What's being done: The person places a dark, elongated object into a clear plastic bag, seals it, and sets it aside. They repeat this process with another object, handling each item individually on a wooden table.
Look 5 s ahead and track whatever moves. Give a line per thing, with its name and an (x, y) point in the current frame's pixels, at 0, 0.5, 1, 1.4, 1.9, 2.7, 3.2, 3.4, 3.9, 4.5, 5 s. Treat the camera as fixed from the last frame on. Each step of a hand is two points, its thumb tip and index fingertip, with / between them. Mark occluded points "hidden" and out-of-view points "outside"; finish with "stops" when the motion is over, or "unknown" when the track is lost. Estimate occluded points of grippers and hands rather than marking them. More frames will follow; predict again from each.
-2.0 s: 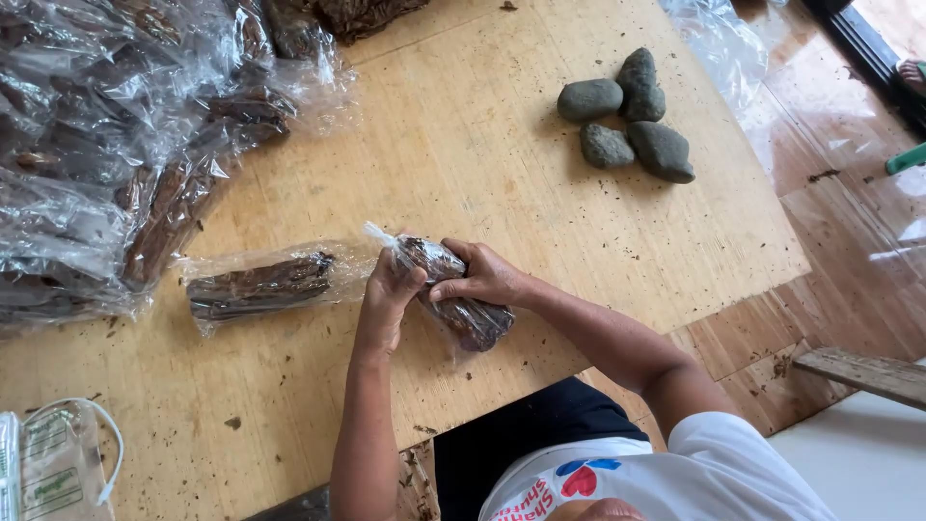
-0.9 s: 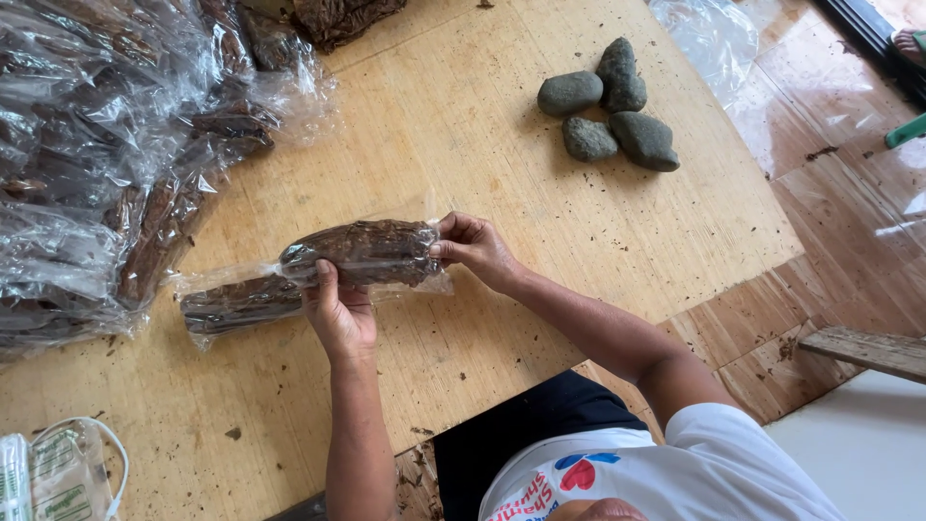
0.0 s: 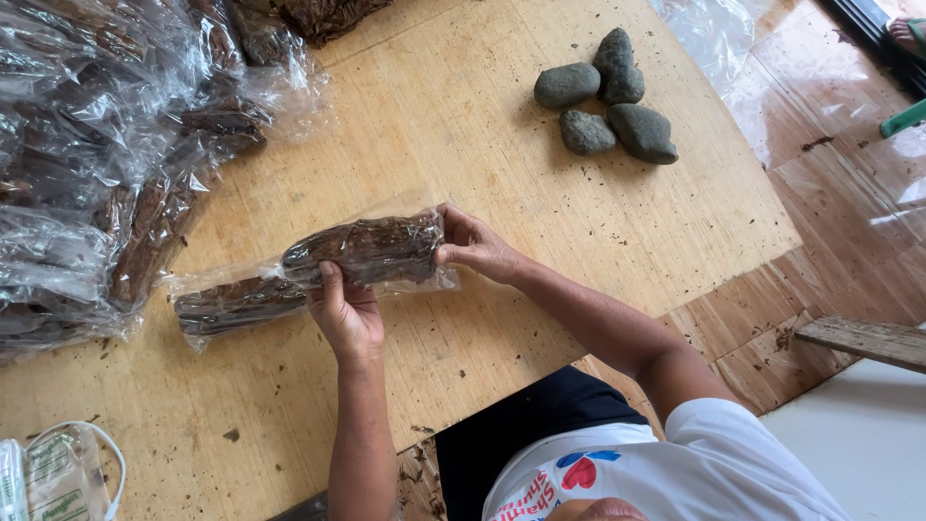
thick bagged bundle of dried brown leaves: (363, 250) (422, 244) (416, 253) (395, 241) (417, 237) (364, 235) (361, 234) (402, 240) (423, 227) (421, 224) (464, 293)
left hand: (326, 263)/(316, 255) (396, 254)/(384, 241) (387, 263)/(371, 252) (362, 255)/(341, 246) (383, 249)/(381, 234) (324, 258)/(323, 245) (325, 260)/(323, 245) (369, 259)/(350, 247) (354, 266)/(330, 248) (314, 266)/(301, 241) (426, 274)/(428, 271)
right hand: (424, 255)/(414, 219) (466, 188)/(457, 216) (471, 180)/(457, 195) (456, 199)/(439, 204) (471, 199)/(465, 229) (456, 223)/(444, 199) (468, 199)/(449, 194) (473, 199)/(447, 194) (477, 197)/(466, 214) (480, 180)/(478, 203) (536, 140)/(483, 150)

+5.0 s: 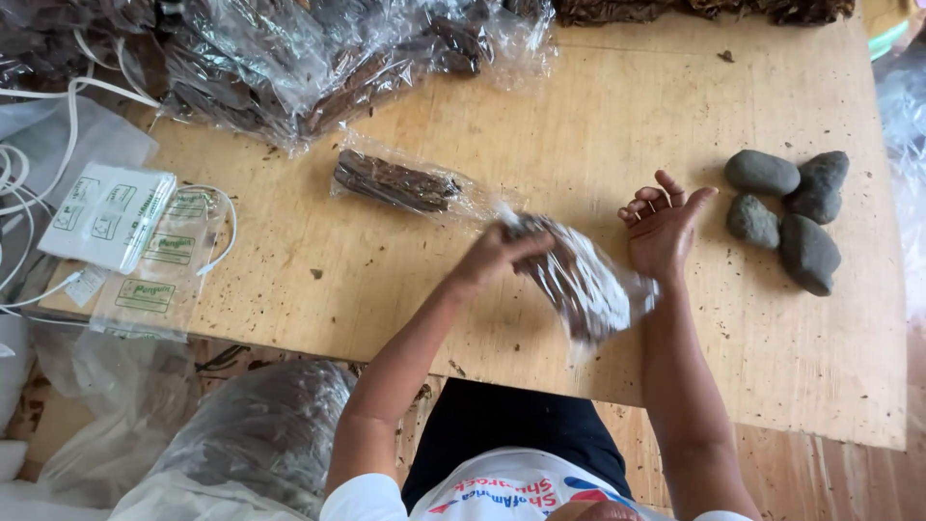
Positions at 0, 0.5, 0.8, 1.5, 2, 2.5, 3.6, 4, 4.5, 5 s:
thick bagged bundle of dried brown leaves: (572, 276) (560, 129) hidden hidden hidden hidden hidden hidden hidden hidden
slim bagged bundle of dried brown leaves: (396, 184) (396, 184) (396, 184) (396, 184) (396, 191) (443, 185) (512, 267) (497, 241) (489, 233) (489, 225)
left hand: (555, 240)/(551, 243) (530, 109)/(519, 124) (415, 114)/(410, 94) (420, 175)/(387, 143) (391, 222)/(422, 176) (474, 200)/(497, 175) (483, 227)/(502, 175) (424, 191)/(434, 195) (382, 200)/(397, 204) (389, 200)/(401, 202)
right hand: (715, 192)/(658, 175) (684, 194)/(643, 186) (683, 189)/(643, 189) (647, 199)/(618, 209) (598, 209)/(581, 223) (602, 215)/(591, 212) (518, 294)/(520, 267) (542, 276)/(539, 238) (568, 239)/(560, 230) (548, 247)/(562, 245)

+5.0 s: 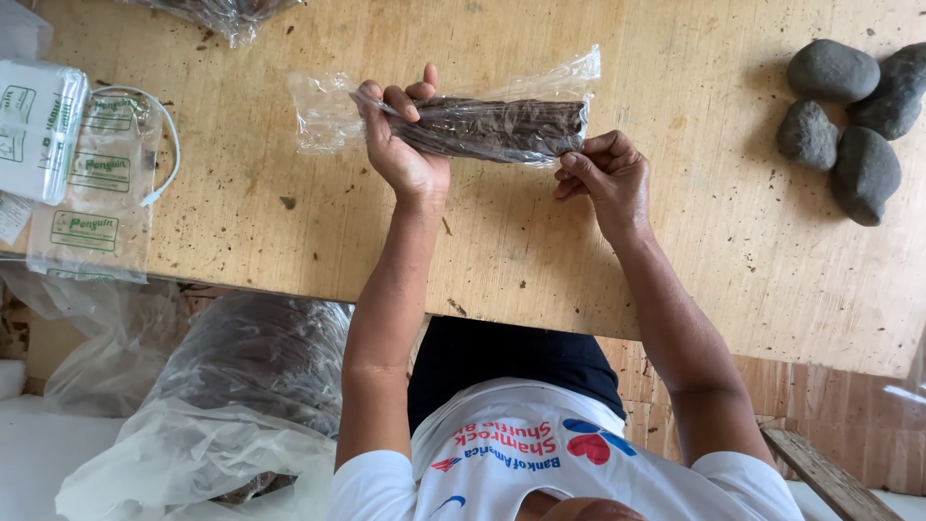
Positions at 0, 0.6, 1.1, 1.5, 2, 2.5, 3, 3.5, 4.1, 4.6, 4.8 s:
slim bagged bundle of dried brown leaves: (495, 129) (533, 196) (522, 210) (524, 198) (536, 290) (564, 309) (562, 323) (559, 315) (519, 307) (485, 294) (501, 296)
left hand: (367, 95)/(382, 98) (440, 89)/(457, 100) (402, 71)/(449, 36) (521, 123)/(545, 115) (601, 208)/(585, 228) (616, 219)/(599, 251) (624, 229)/(594, 262) (623, 234)/(588, 259) (581, 188)/(549, 223) (559, 191)/(516, 233) (578, 212)/(533, 246)
right hand: (567, 157)/(583, 155) (614, 128)/(562, 132) (514, 247)/(515, 225) (516, 246)/(512, 215) (585, 211)/(550, 220) (603, 158)/(584, 170) (596, 158)/(585, 171) (683, 113)/(664, 121) (574, 179)/(553, 152) (584, 189)/(573, 199) (625, 197)/(615, 226)

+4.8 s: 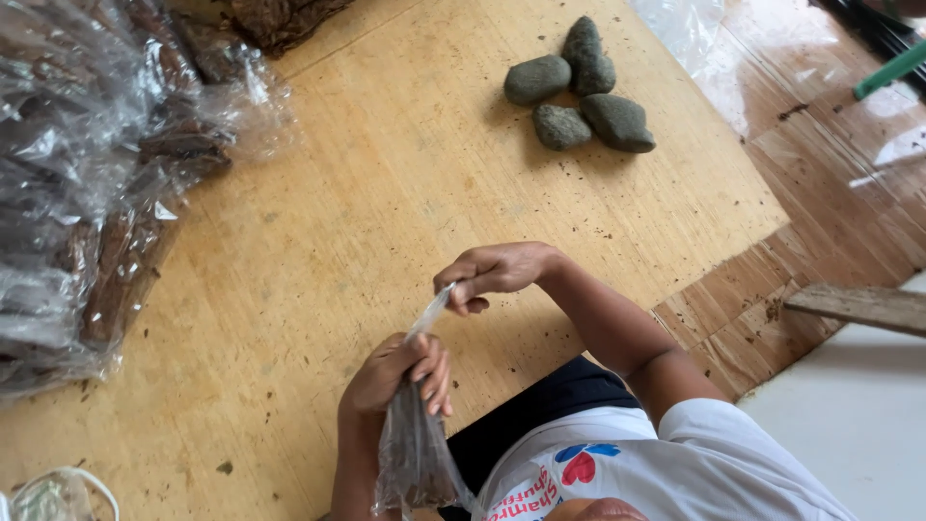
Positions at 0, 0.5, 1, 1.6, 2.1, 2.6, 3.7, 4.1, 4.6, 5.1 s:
slim bagged bundle of dried brown leaves: (415, 449) (438, 444) (419, 442) (496, 226) (452, 196) (471, 249) (493, 355) (479, 346) (473, 363) (469, 357)
left hand: (427, 336)/(418, 382) (438, 318)/(443, 364) (416, 387)/(401, 373) (393, 274)/(391, 276) (384, 264)/(389, 272) (406, 274)/(401, 279) (435, 289)/(434, 286) (424, 281)/(423, 276) (424, 293)/(427, 292) (429, 273)/(425, 264)
right hand: (450, 301)/(464, 321) (438, 264)/(442, 286) (455, 335)/(437, 335) (410, 284)/(418, 288) (411, 282)/(410, 281) (406, 297)/(411, 294) (429, 276)/(424, 278) (428, 273)/(423, 272) (444, 274)/(442, 268) (426, 289)/(429, 284)

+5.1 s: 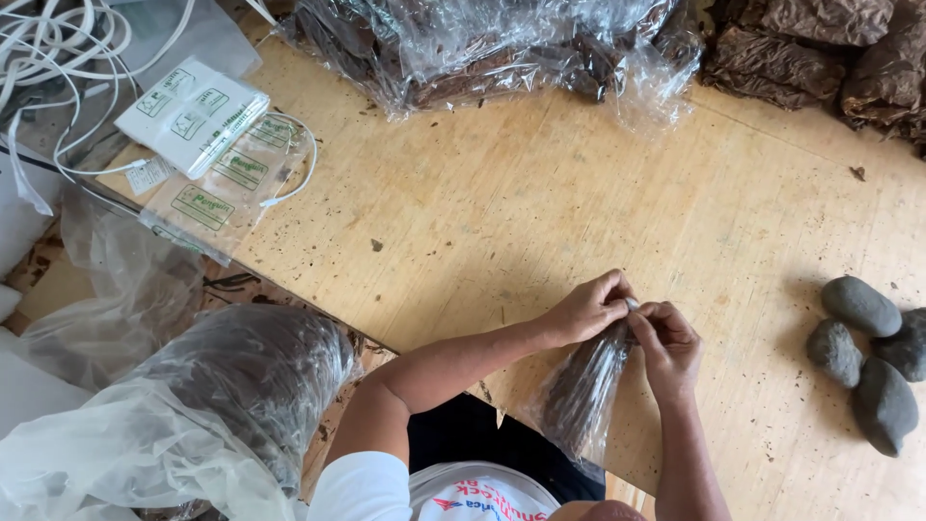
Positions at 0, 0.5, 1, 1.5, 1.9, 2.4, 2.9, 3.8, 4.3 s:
slim bagged bundle of dried brown leaves: (586, 385) (567, 368) (559, 363) (565, 369) (565, 367) (571, 373) stops
right hand: (631, 315)/(636, 315) (647, 306)/(641, 297) (642, 315)/(644, 313) (642, 309)/(639, 303) (645, 311)/(643, 304) (647, 312)/(646, 310) (629, 311)/(645, 299) (634, 314)/(634, 314) (647, 306)/(643, 292)

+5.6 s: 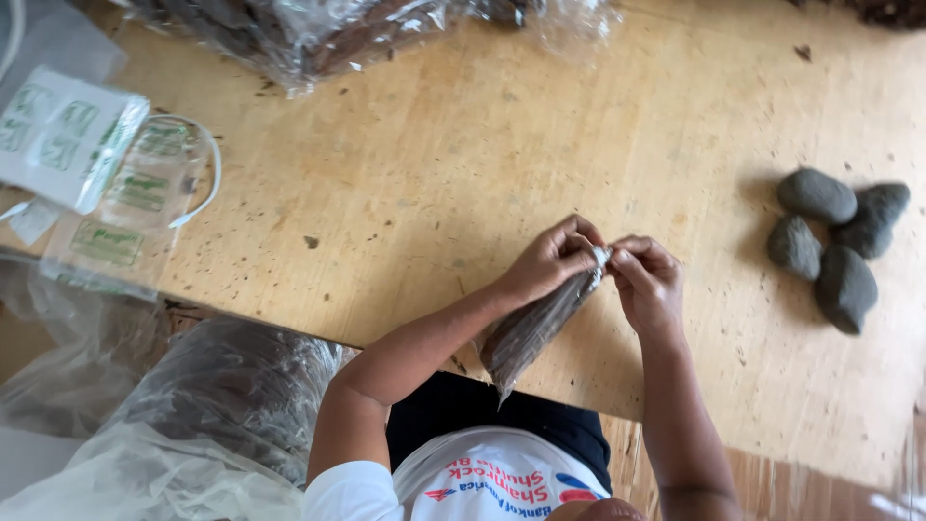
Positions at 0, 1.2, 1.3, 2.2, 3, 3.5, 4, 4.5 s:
slim bagged bundle of dried brown leaves: (537, 324) (533, 328) (534, 330) (556, 328) (561, 302) (576, 313) (606, 351) (615, 362)
left hand: (602, 262)/(604, 242) (601, 261)/(601, 253) (601, 260)/(600, 254) (619, 262)/(619, 244) (585, 216)/(578, 194) (572, 210)/(570, 209) (597, 244)/(597, 242) (609, 242)/(607, 238)
right hand: (618, 254)/(617, 249) (616, 257)/(611, 240) (612, 257)/(611, 252) (627, 246)/(622, 243) (551, 291)/(562, 254) (573, 293)/(578, 236) (614, 264)/(617, 234) (610, 252)/(614, 228)

